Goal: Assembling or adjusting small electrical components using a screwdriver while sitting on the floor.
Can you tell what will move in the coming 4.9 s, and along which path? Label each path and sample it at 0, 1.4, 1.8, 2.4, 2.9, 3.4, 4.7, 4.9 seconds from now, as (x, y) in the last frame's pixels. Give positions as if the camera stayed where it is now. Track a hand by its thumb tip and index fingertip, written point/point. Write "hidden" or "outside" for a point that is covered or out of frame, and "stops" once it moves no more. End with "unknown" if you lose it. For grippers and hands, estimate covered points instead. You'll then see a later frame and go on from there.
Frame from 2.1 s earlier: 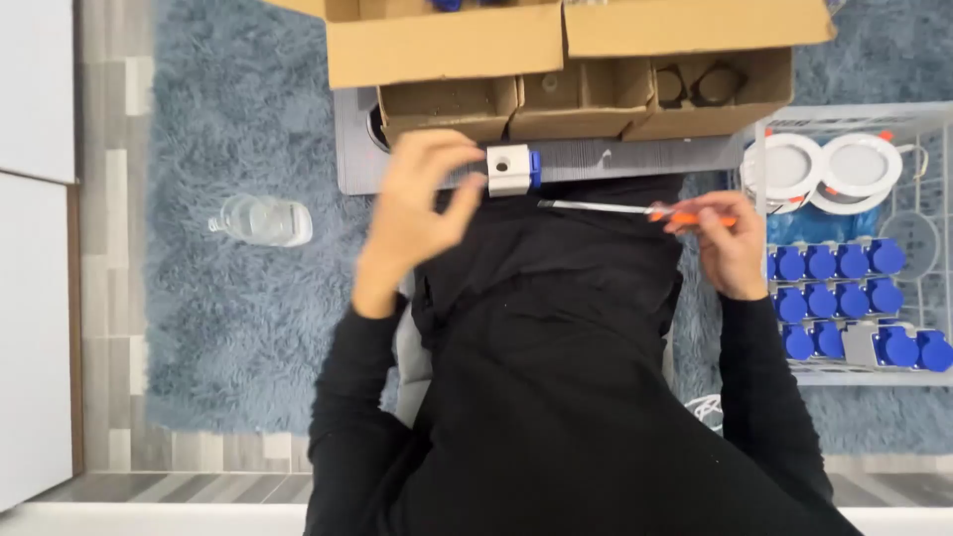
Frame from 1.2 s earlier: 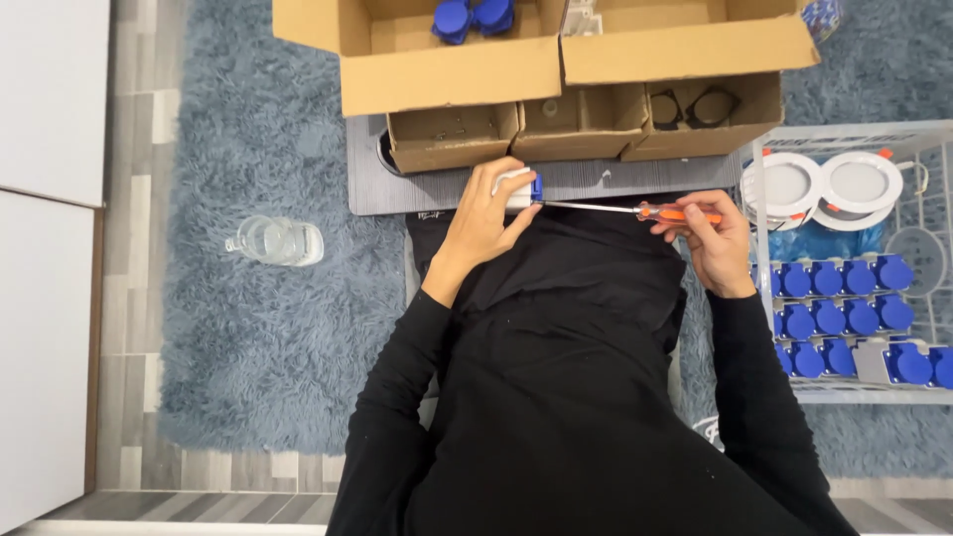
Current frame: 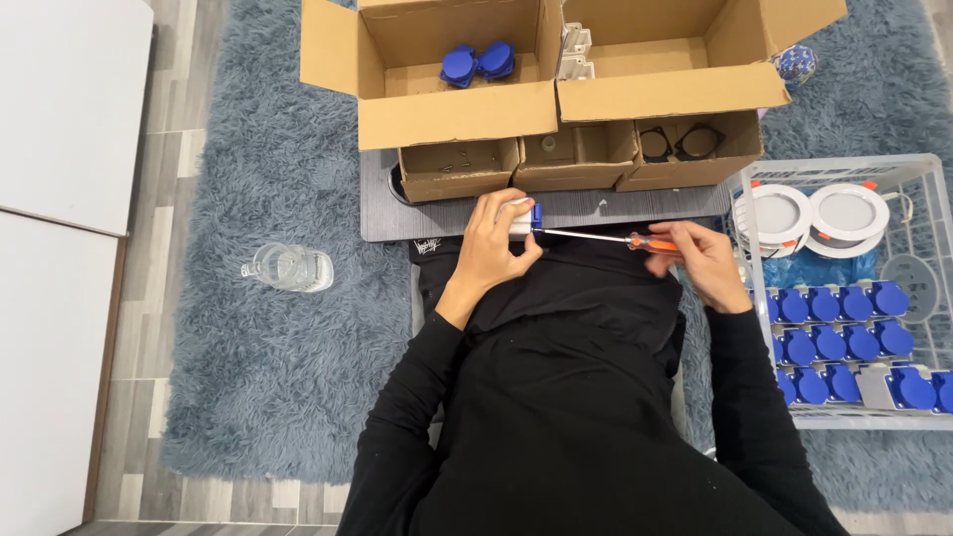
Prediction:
right hand: (675, 225)/(654, 226) (663, 241)/(664, 224) (666, 229)/(660, 222) (659, 246)/(663, 233) (667, 229)/(662, 223) (660, 244)/(668, 228) stops

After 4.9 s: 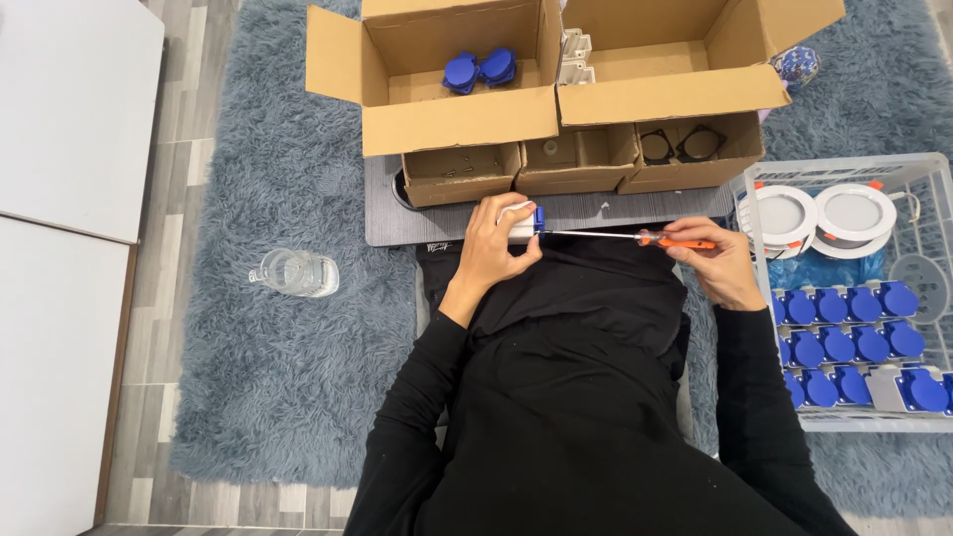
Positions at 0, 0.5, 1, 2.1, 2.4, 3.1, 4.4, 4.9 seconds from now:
orange-handled screwdriver: (628, 237) (629, 238) (628, 237) (638, 236) (641, 234) (657, 212) (631, 234) (628, 238)
left hand: (537, 235)/(536, 206) (536, 234)/(536, 206) (536, 234)/(536, 206) (543, 226)/(548, 206) (537, 215)/(543, 208) (511, 201)/(503, 203) (546, 236)/(541, 224) (543, 231)/(539, 228)
right hand: (665, 248)/(670, 233) (674, 238)/(672, 224) (667, 246)/(668, 225) (682, 250)/(685, 242) (689, 247)/(690, 240) (706, 233)/(704, 218) (694, 227)/(682, 221) (685, 228)/(670, 227)

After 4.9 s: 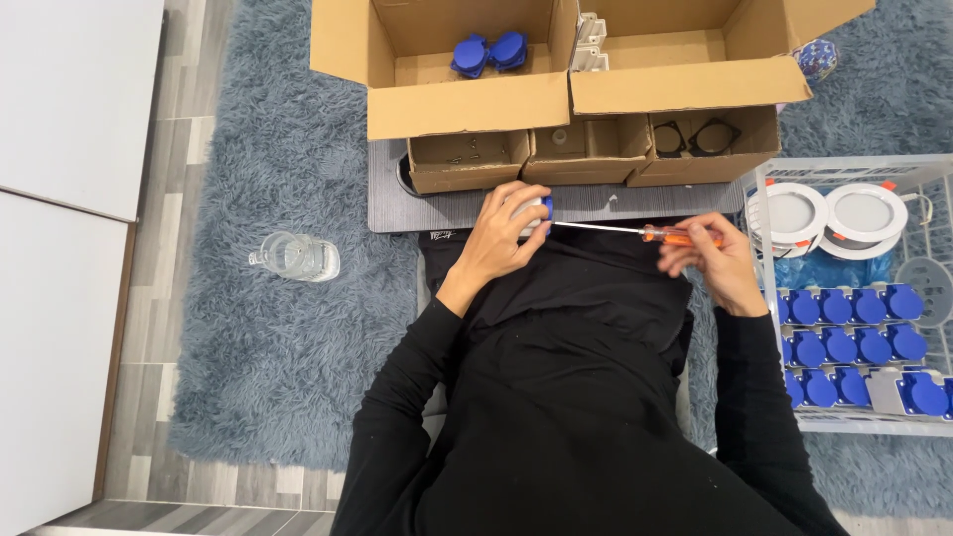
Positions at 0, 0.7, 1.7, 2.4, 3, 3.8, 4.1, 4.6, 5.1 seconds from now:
left hand: (550, 221)/(546, 217) (545, 225)/(546, 216) (538, 228)/(552, 203) stops
right hand: (695, 222)/(679, 220) (688, 223)/(675, 217) (680, 226)/(666, 224) (673, 225)/(663, 227) (684, 217)/(665, 229) (666, 247)/(669, 233) (683, 217)/(661, 225) (675, 231)/(671, 223) (682, 218)/(666, 221)

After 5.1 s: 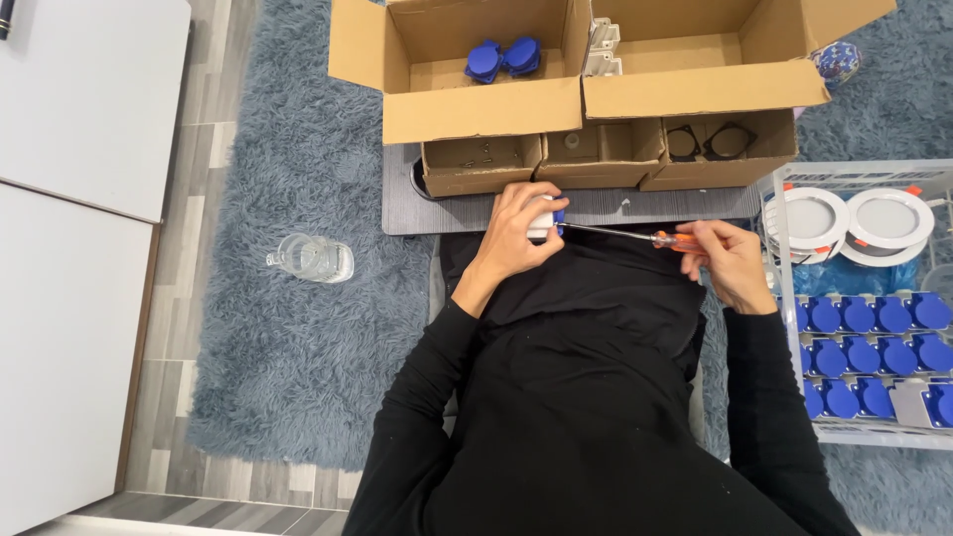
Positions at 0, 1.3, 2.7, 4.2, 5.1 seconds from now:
orange-handled screwdriver: (646, 237) (650, 236) (653, 235) (673, 227) (662, 223)
left hand: (555, 232)/(567, 204) (559, 230)/(569, 204) (559, 227)/(570, 200) (512, 169)/(512, 168) (564, 231)/(559, 191)
right hand: (699, 222)/(682, 226) (699, 233)/(697, 220) (698, 236)/(691, 228) (721, 250)/(726, 238) (725, 231)/(716, 222)

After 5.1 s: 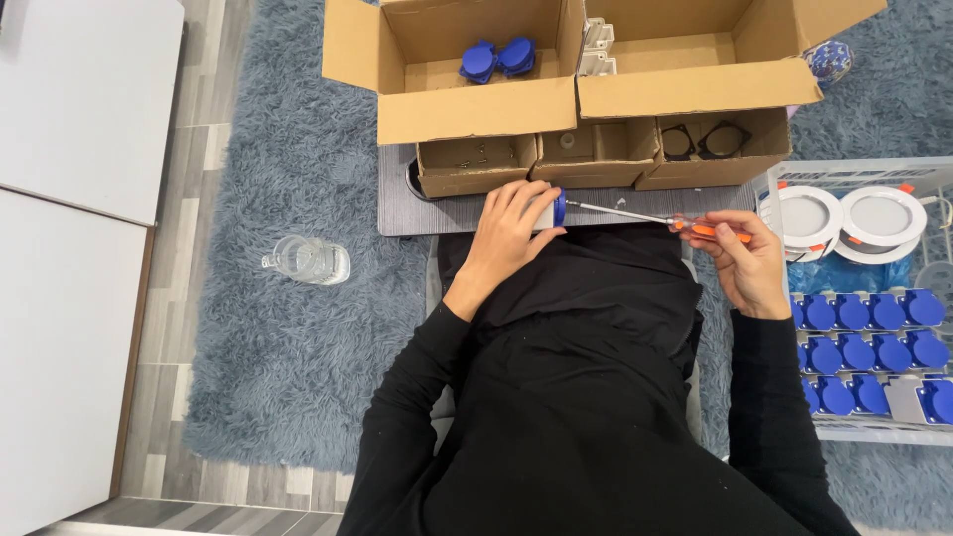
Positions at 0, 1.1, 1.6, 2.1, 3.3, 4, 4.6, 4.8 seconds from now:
orange-handled screwdriver: (660, 220) (652, 232) (650, 235) (650, 235) (648, 235) (643, 238) (645, 238) (653, 239)
left hand: (562, 229)/(556, 189) (556, 229)/(555, 216) stops
right hand: (722, 227)/(713, 218) (711, 232)/(701, 227) (699, 253)/(698, 229) (681, 248)/(687, 232) (684, 246)/(688, 227) (689, 230)/(681, 225) (692, 234)/(682, 228) (697, 236)/(689, 228)

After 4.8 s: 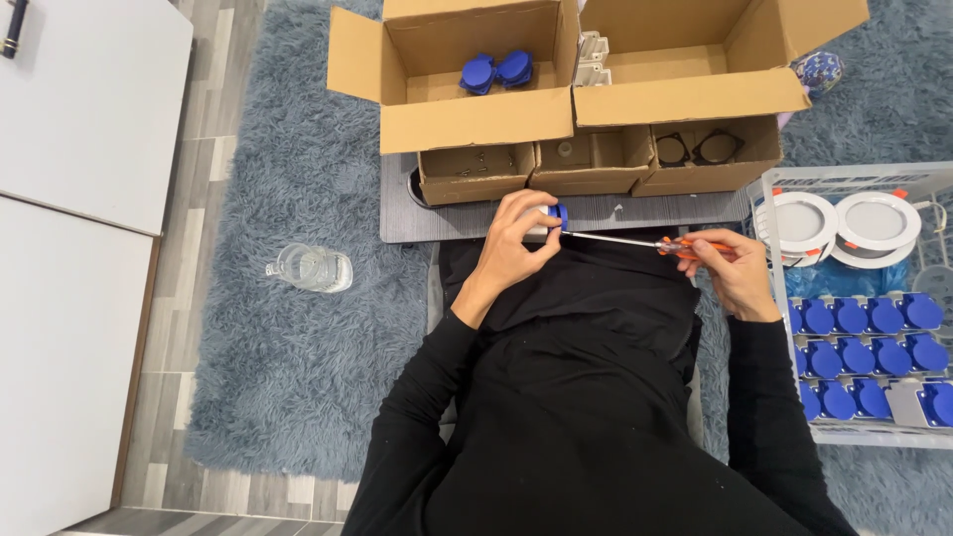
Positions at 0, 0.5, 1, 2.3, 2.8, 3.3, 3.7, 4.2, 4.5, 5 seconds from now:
left hand: (556, 229)/(559, 222) (569, 225)/(568, 215) (516, 179)/(506, 179) (555, 249)/(555, 221) (556, 238)/(554, 222) (556, 238)/(555, 225) (556, 237)/(560, 224) (552, 236)/(561, 225) stops
right hand: (694, 241)/(686, 233) (708, 240)/(696, 233) (719, 238)/(704, 231) (710, 234)/(699, 225) (707, 235)/(696, 228) (702, 231)/(681, 232) (686, 249)/(682, 230) (680, 246)/(673, 234) stops

